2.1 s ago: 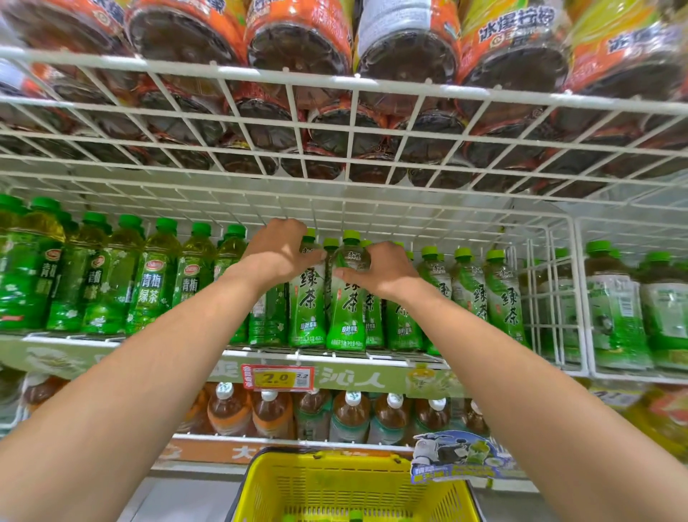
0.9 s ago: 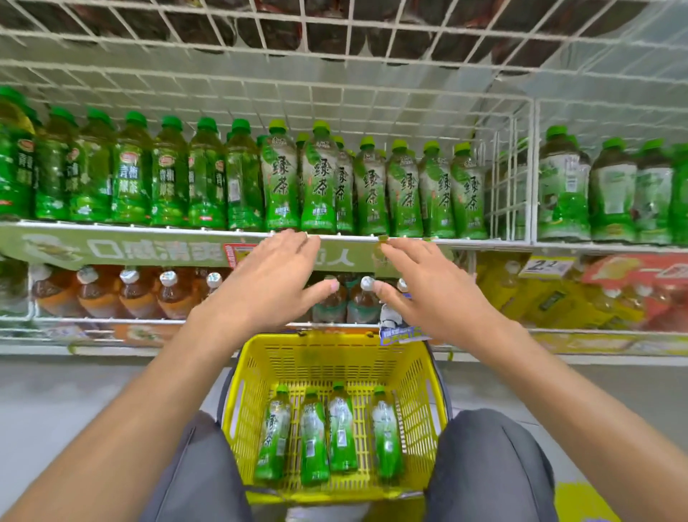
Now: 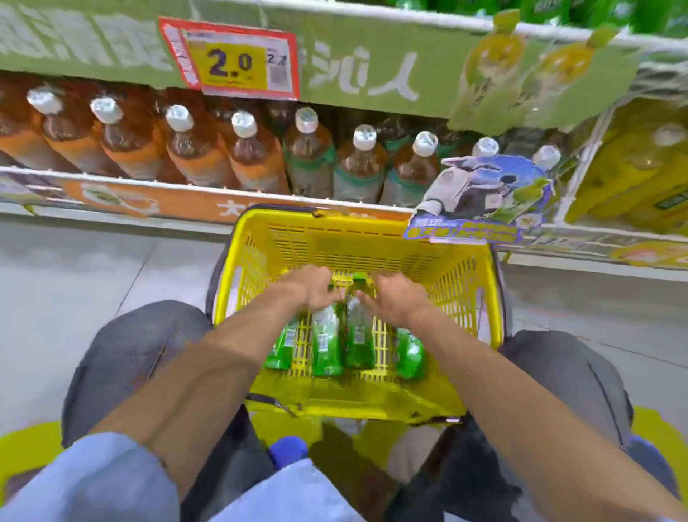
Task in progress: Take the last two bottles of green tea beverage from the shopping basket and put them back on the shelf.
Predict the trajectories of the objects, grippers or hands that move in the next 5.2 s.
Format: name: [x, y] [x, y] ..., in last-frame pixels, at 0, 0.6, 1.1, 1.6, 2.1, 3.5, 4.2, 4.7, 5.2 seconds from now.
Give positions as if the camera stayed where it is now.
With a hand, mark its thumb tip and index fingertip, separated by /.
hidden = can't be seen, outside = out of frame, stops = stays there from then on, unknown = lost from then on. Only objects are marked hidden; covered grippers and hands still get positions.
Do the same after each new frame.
green tea bottle with lime cap: [326, 336] [324, 330] [321, 329] [275, 245] hidden outside outside outside outside
green tea bottle with lime cap: [359, 326] [357, 325] [355, 323] [345, 235] outside outside outside outside outside
left hand: [346, 292]/[320, 295] [346, 304]/[327, 297] [335, 306]/[311, 284] [293, 207]/[266, 154] unknown
right hand: [359, 291]/[376, 283] [350, 307]/[365, 310] [343, 313]/[361, 284] [327, 217]/[357, 142] outside outside outside outside outside

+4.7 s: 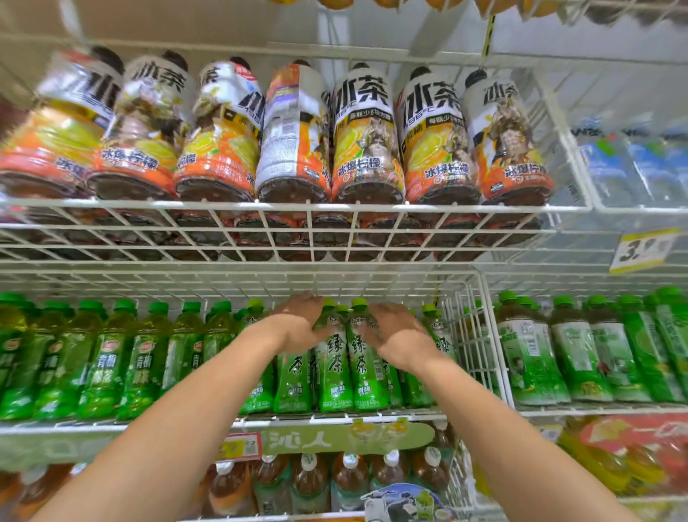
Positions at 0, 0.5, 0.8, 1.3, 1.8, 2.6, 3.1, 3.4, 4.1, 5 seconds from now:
green tea bottle with lime cap: outside outside outside outside outside outside outside outside [326, 490] [414, 355]
green tea bottle with lime cap: outside outside outside outside outside outside outside outside [382, 486] [446, 353]
left hand: [336, 329]/[324, 294] [346, 392]/[321, 336] [333, 471]/[313, 393] outside outside outside outside outside [341, 438]/[321, 384] [420, 323]/[407, 316]
right hand: [357, 329]/[371, 308] [351, 394]/[370, 344] [357, 449]/[369, 379] outside outside outside outside outside [370, 478]/[385, 401] [435, 328]/[439, 307]

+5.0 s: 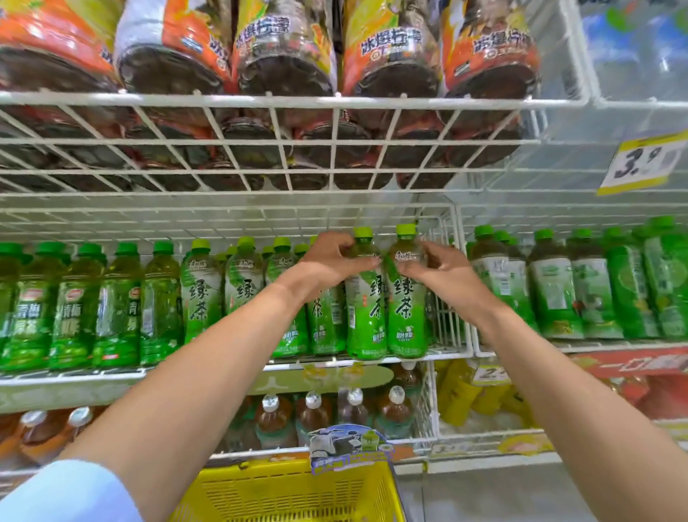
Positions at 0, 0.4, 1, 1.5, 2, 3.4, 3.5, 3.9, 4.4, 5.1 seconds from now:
green tea bottle with lime cap: [288, 321] [288, 321] [288, 321] [288, 321] [288, 321] [284, 303] [283, 304] [286, 301] [283, 303] [281, 302]
left hand: [380, 262]/[366, 255] [378, 265]/[368, 228] [370, 263]/[364, 244] [370, 264]/[358, 242] [347, 273]/[344, 235] [293, 269]/[284, 252] [294, 269]/[286, 250] [301, 271]/[304, 247] [294, 269]/[295, 250] [292, 267]/[296, 251]
right hand: [396, 267]/[405, 244] [396, 268]/[405, 245] [381, 266]/[397, 252] [378, 263]/[401, 244] [381, 267]/[396, 238] [310, 268]/[314, 241] [312, 268]/[316, 244] [317, 267]/[323, 235] [306, 271]/[317, 243] [303, 266]/[320, 249]

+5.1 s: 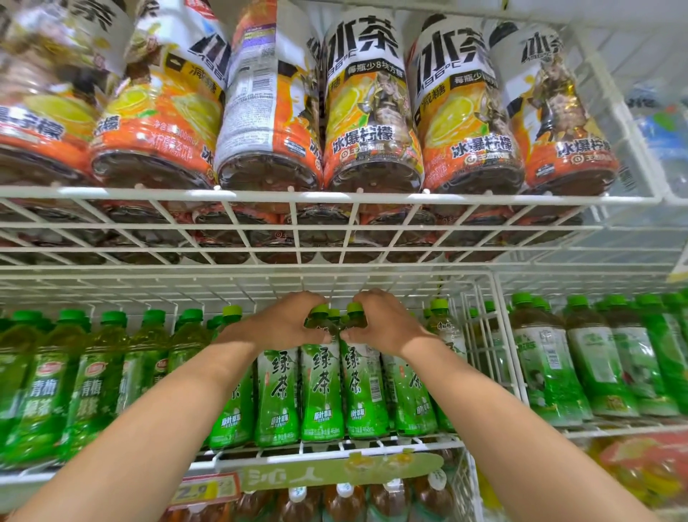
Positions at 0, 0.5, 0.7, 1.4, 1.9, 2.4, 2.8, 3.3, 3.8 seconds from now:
green tea bottle with lime cap: [409, 385] [409, 385] [409, 385] [406, 372] [405, 371] [411, 374] [400, 349] stops
green tea bottle with lime cap: [447, 339] [447, 339] [447, 339] [447, 339] [447, 339] [450, 369] [440, 354] stops
left hand: [331, 337]/[334, 319] [331, 337]/[329, 316] [348, 326]/[342, 284] [371, 331]/[365, 305] [384, 328]/[372, 296] [413, 334]/[400, 301] [399, 329]/[391, 291] [246, 341]/[239, 305] [241, 347]/[239, 297]
right hand: [341, 335]/[356, 315] [341, 335]/[356, 314] [362, 314]/[370, 286] [391, 338]/[388, 309] [402, 314]/[403, 289] [424, 323]/[433, 312] [425, 319]/[434, 306] [293, 335]/[303, 294] [270, 340]/[286, 302]

